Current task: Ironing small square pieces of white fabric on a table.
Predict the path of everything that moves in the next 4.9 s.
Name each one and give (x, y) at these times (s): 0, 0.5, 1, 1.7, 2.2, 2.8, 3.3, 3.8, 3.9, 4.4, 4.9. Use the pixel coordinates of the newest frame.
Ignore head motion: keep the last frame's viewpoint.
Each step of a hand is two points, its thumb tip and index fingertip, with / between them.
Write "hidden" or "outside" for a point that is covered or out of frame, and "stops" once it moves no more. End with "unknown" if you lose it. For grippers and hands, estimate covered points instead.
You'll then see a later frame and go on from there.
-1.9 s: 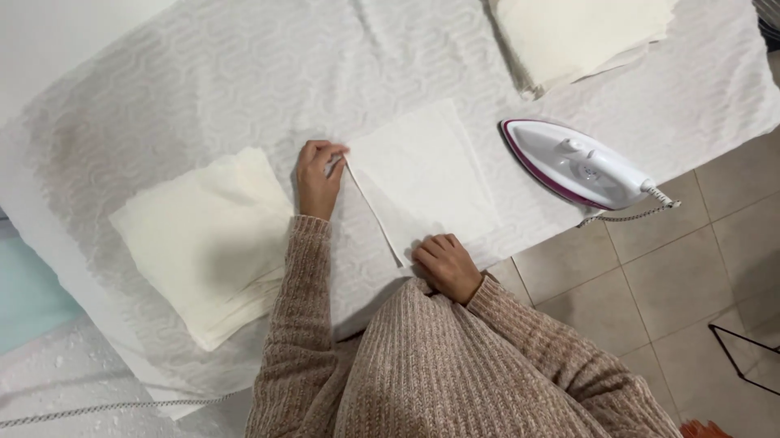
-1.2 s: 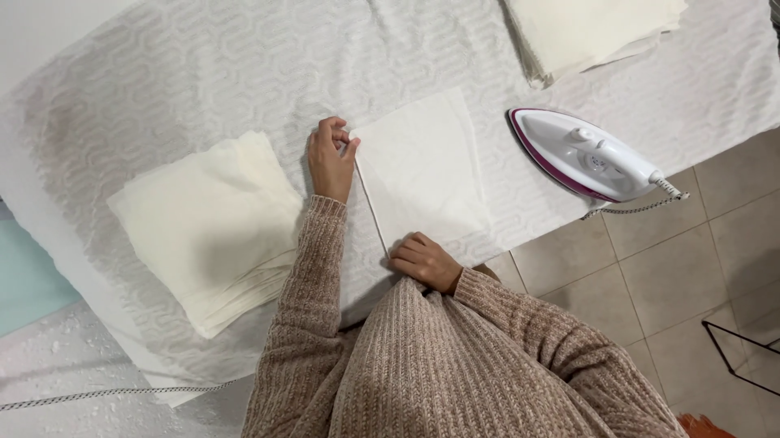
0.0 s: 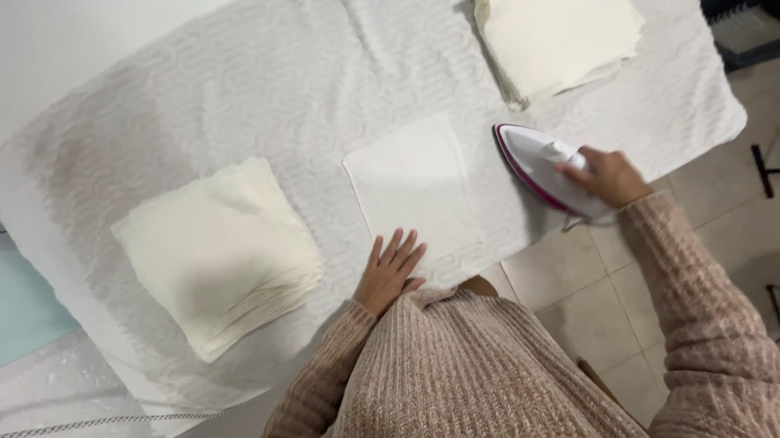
white and magenta iron: (552, 170) (430, 179) (386, 202) (398, 183) (433, 185) (384, 220) (392, 238) (444, 225) (448, 214) (456, 232) (393, 236)
left hand: (424, 278)/(423, 241) (337, 227)/(320, 201) (337, 223)/(314, 194) (366, 203)/(359, 175) (369, 196)/(355, 167) (335, 228)/(297, 212) (349, 256)/(316, 237) (398, 230)/(390, 199) (400, 232)/(389, 200) (395, 233)/(383, 201) (328, 252)/(296, 233)
right hand: (561, 164)/(572, 172) (421, 175)/(442, 178) (375, 198)/(398, 206) (386, 176)/(415, 181) (431, 177)/(448, 193) (377, 226)/(401, 226) (385, 243)/(404, 236) (438, 223)/(459, 226) (441, 210)/(461, 220) (452, 230)/(468, 239) (385, 244)/(405, 233)

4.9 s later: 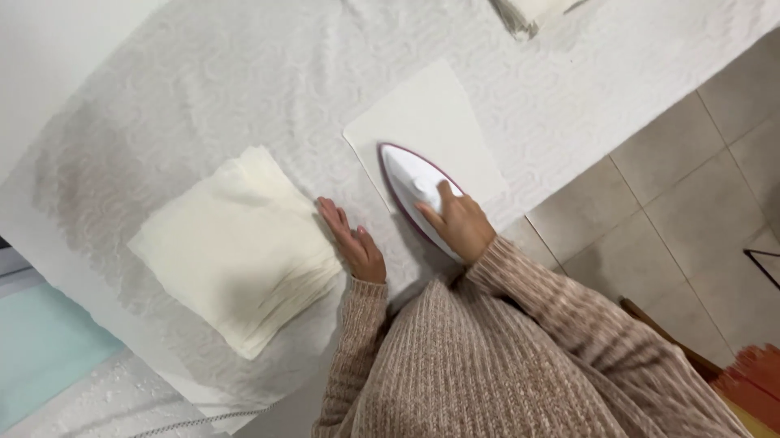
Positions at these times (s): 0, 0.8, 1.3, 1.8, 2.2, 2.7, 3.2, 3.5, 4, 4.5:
white and magenta iron: (424, 198) (453, 117) (411, 143) (452, 117) (441, 102) (461, 102) (448, 97) (399, 187) (511, 172) (592, 119)
left hand: (355, 223)/(319, 207) (358, 228)/(327, 205) (386, 168)/(369, 138) (409, 136)/(395, 102) (408, 137)/(393, 102) (407, 136)/(393, 101) (367, 145)/(334, 112) (315, 189)/(272, 168) (436, 200)/(421, 170) (381, 154)/(361, 136)
right hand: (415, 207)/(434, 192) (438, 105)/(467, 98) (401, 139)/(424, 124) (439, 108)/(464, 110) (433, 83)/(455, 89) (450, 88)/(474, 93) (435, 88)/(461, 82) (373, 195)/(392, 173) (506, 167)/(524, 173) (580, 97)/(612, 63)

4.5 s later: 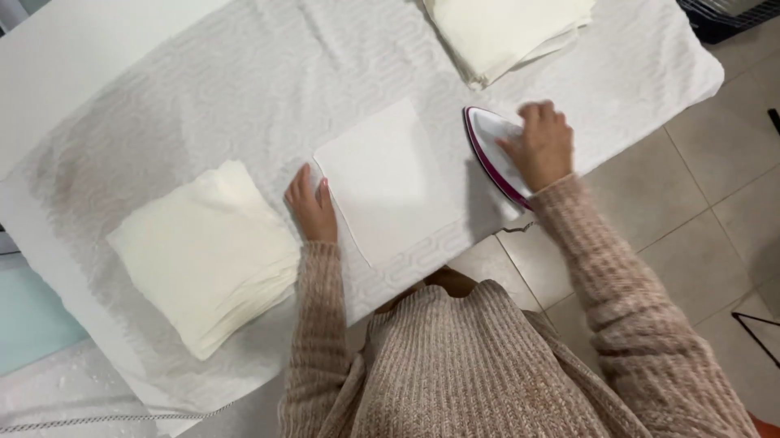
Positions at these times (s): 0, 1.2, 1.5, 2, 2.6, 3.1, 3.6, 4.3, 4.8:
white and magenta iron: (507, 157) (522, 196) (522, 196) (522, 196) (522, 196) (522, 196) (522, 196) (522, 196) (522, 177)
small white fabric square: (384, 183) (391, 202) (394, 205) (392, 206) (393, 204) (397, 206) (396, 204) stops
left hand: (328, 180)/(310, 164) (320, 179)/(318, 173) (316, 176)/(319, 172) (318, 179)/(323, 175) (321, 177)/(321, 172) (318, 178)/(323, 177) (315, 187)/(324, 176) (417, 161)/(405, 133) (419, 164)/(411, 132)
right hand: (500, 139)/(520, 112) (408, 129)/(407, 120) (416, 129)/(415, 122) (419, 128)/(417, 126) (417, 124)/(415, 122) (419, 124)/(415, 124) (413, 115)/(414, 119) (412, 126)/(412, 126) (515, 182)/(538, 182)

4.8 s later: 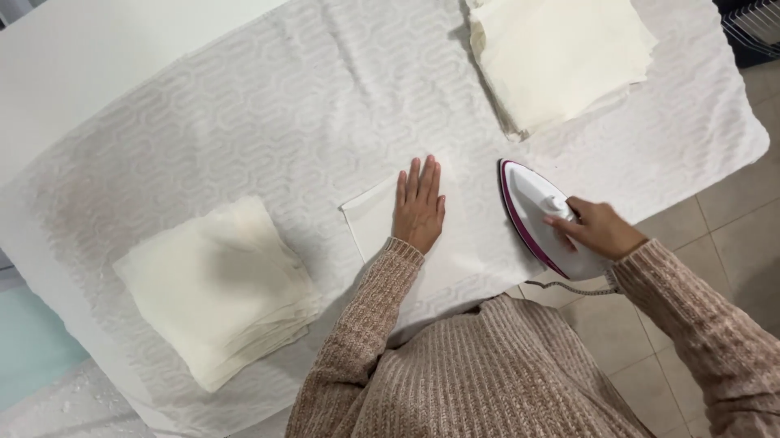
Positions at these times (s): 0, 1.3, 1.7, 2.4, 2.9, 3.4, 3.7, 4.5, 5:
white and magenta iron: (548, 219) (442, 172) (433, 173) (379, 192) (353, 199) (354, 199) (367, 202) (376, 204) (368, 205)
left hand: (444, 195)/(439, 163) (349, 206)/(346, 196) (339, 200)/(343, 197) (332, 200)/(336, 195) (316, 211)/(315, 198) (307, 214)/(308, 199) (325, 204)/(315, 193) (334, 195)/(337, 195) (330, 208)/(340, 196)
right hand: (542, 224)/(563, 223) (432, 164)/(458, 167) (424, 164)/(447, 169) (370, 184)/(396, 190) (341, 191)/(368, 196) (341, 192)/(368, 191) (355, 195)/(383, 195) (371, 193)/(393, 199) (359, 193)/(383, 197)

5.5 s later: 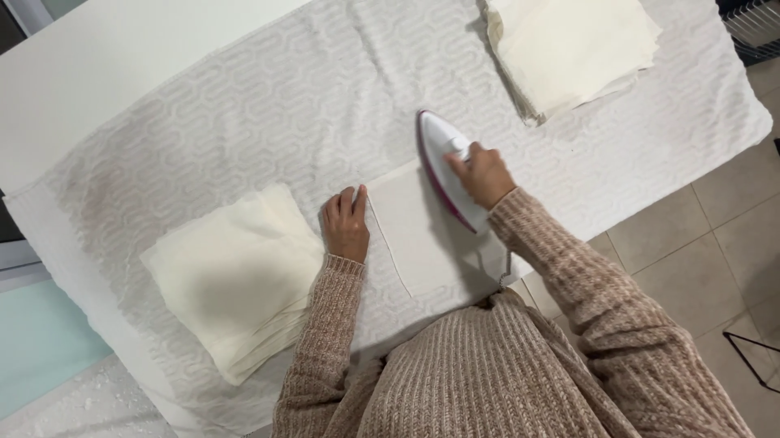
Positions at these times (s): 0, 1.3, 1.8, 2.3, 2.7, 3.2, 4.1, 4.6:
white and magenta iron: (453, 170) (549, 182) stops
small white fabric square: (438, 219) (434, 201) (429, 192) (433, 198) stops
left hand: (355, 201)/(364, 186) (376, 180)/(369, 176) (414, 264)/(412, 260) (425, 280)/(420, 275) (421, 275)/(416, 276) (416, 275)/(410, 276) (436, 298)/(439, 284) (427, 292)/(427, 282)
right hand: (442, 161)/(466, 166) (447, 133)/(446, 125) (433, 273)/(433, 268) (426, 272)/(428, 269) (428, 273)/(427, 271) (427, 270)/(428, 263) stops

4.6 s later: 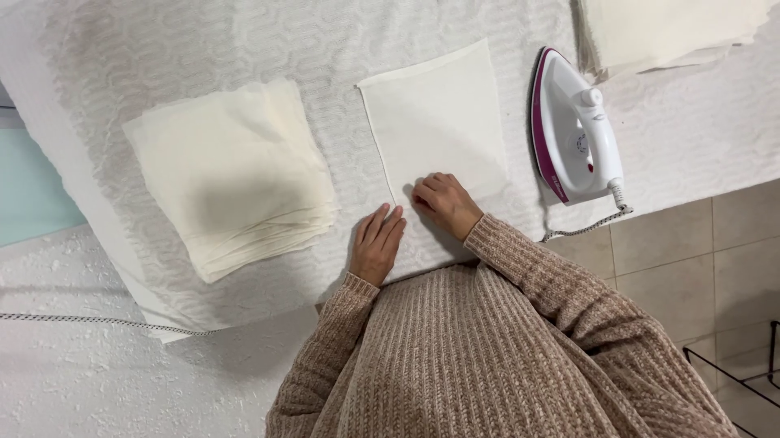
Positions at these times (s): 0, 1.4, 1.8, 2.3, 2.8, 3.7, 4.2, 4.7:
white and magenta iron: (573, 129) (468, 230) (454, 227) (442, 221) (500, 236) (662, 175) stops
small white fabric square: (435, 124) (444, 118) (444, 118) (444, 118) (444, 118) (435, 142) (435, 136) (435, 135)
left hand: (402, 228)/(405, 217) (403, 220)/(411, 201) (396, 216)/(410, 206) (385, 213)/(397, 205) (393, 221)/(405, 203) (447, 232)/(431, 206) stops
right hand: (414, 205)/(417, 198) (463, 243)/(480, 233) (452, 232)/(469, 239) (436, 230)/(456, 229) (502, 251)/(520, 230) (480, 202)/(477, 189) (495, 192)/(497, 184) (506, 186)/(509, 178)

